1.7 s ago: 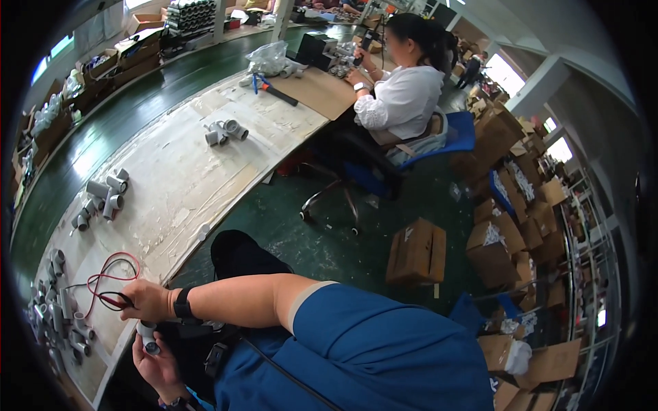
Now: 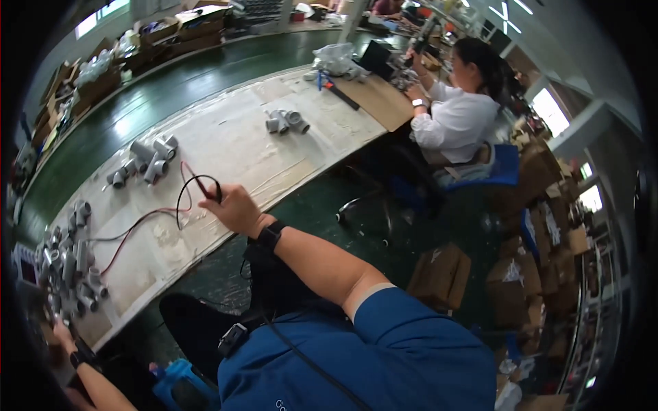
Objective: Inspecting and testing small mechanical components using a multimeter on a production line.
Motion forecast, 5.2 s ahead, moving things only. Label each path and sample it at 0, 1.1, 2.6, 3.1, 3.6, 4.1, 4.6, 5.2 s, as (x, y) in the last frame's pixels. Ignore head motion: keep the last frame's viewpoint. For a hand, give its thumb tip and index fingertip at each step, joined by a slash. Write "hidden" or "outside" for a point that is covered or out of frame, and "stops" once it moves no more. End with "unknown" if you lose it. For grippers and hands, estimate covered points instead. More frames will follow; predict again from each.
red and black test probes: (210, 193) (208, 177) (211, 188) (218, 182) (230, 195) (234, 195) (204, 194) (198, 202)
bunch of gray cylindrical components: (287, 122) (287, 122) (287, 122) (287, 122) (287, 122) (287, 122) (287, 122) (257, 128)
right hand: (202, 202)/(211, 199) (202, 189)/(209, 185) (204, 200)/(211, 194) (211, 193)/(217, 194) (212, 195)/(214, 201) (222, 206)/(219, 207) (200, 206)/(199, 204) (209, 218)/(195, 205)

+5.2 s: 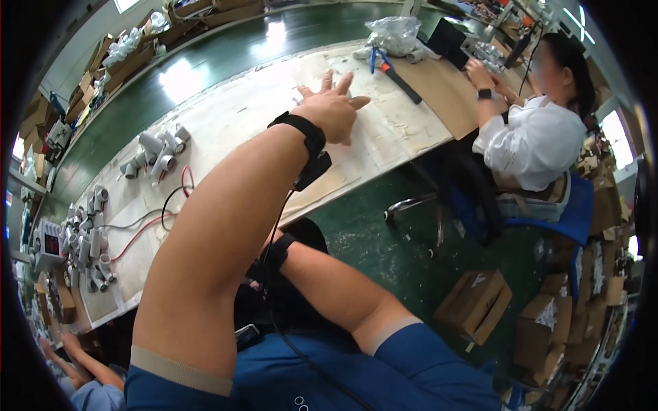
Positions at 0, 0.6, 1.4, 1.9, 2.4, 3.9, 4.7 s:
red and black test probes: (203, 211) (198, 218) (204, 203) (218, 190) (187, 223) (171, 251) (173, 253)
bunch of gray cylindrical components: (282, 123) (240, 132) hidden hidden hidden hidden hidden
gray cylindrical component: hidden hidden hidden (155, 273) (158, 300) (165, 302) (169, 298)
left hand: (346, 138)/(361, 98) (234, 153)/(250, 129) (179, 138)/(184, 124) (162, 275)/(155, 252) (181, 297)/(165, 276) (181, 298)/(176, 288) (183, 294)/(175, 282)
right hand: (217, 226)/(205, 208) (196, 223)/(196, 220) (196, 215)/(202, 208) (204, 204)/(211, 207) (173, 226)/(178, 229) (160, 261)/(168, 258) (163, 263)/(170, 262)

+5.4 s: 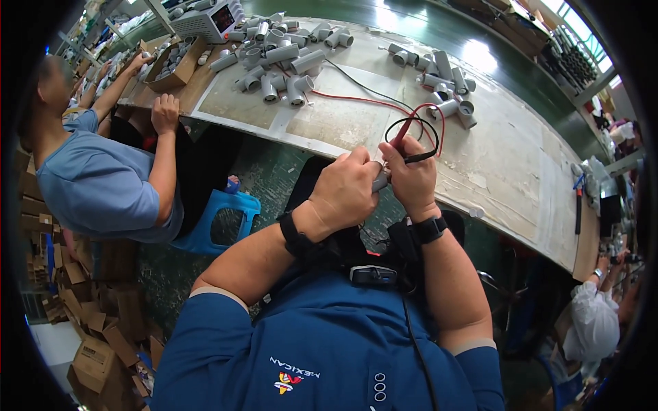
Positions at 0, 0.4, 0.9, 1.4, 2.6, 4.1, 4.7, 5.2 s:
red and black test probes: (402, 151) (452, 166) (471, 177) (452, 160) (467, 167) (398, 144) stops
gray cylindrical component: (379, 182) (275, 100) (221, 88) stops
gray cylindrical component: (466, 113) (466, 113) (466, 113) (463, 106) (394, 174) (365, 197) (370, 200) (367, 196)
left hand: (374, 186)/(375, 174) (287, 102)/(272, 89) (352, 71)/(349, 52) (452, 104)/(457, 90) (387, 189)/(400, 166) (361, 178)/(378, 183) (371, 175)/(383, 180) (374, 175)/(380, 180)
right hand: (383, 146)/(389, 153) (435, 155)/(435, 159) (457, 168)/(456, 172) (440, 165)/(447, 165) (453, 154)/(447, 159) (378, 141)/(385, 148) (377, 147)/(384, 150) (376, 146)/(382, 149)

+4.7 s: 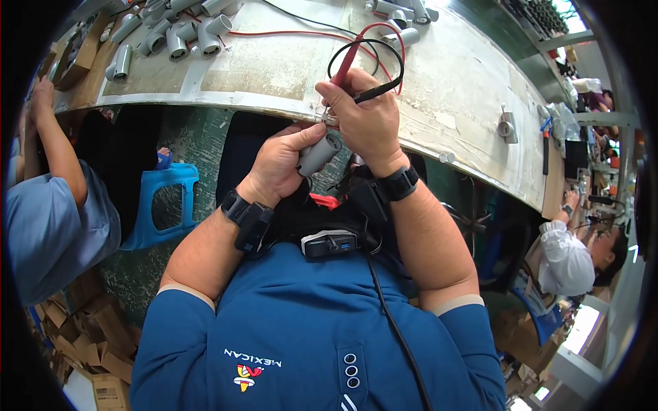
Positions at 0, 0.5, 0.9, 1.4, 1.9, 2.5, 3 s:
red and black test probes: (347, 90) (345, 87) (353, 96) (400, 91) (436, 111) (440, 115) (380, 75)
gray cylindrical component: (319, 154) (313, 149) (318, 153) (266, 145) (207, 103) (152, 65) (152, 65)
gray cylindrical component: (401, 38) (401, 38) (401, 38) (401, 38) (401, 38) (367, 45) (324, 114)
left hand: (315, 122)/(330, 125) (318, 122)/(326, 125) (327, 126)/(335, 122) (269, 115)/(255, 110) outside (372, 62)/(367, 37) (313, 124)/(328, 100)
right hand: (320, 87)/(329, 90) (318, 86)/(327, 88) (330, 93)/(335, 96) (375, 82)/(374, 85) (422, 97)/(419, 102) (422, 102)/(418, 107) (358, 66)/(357, 74)

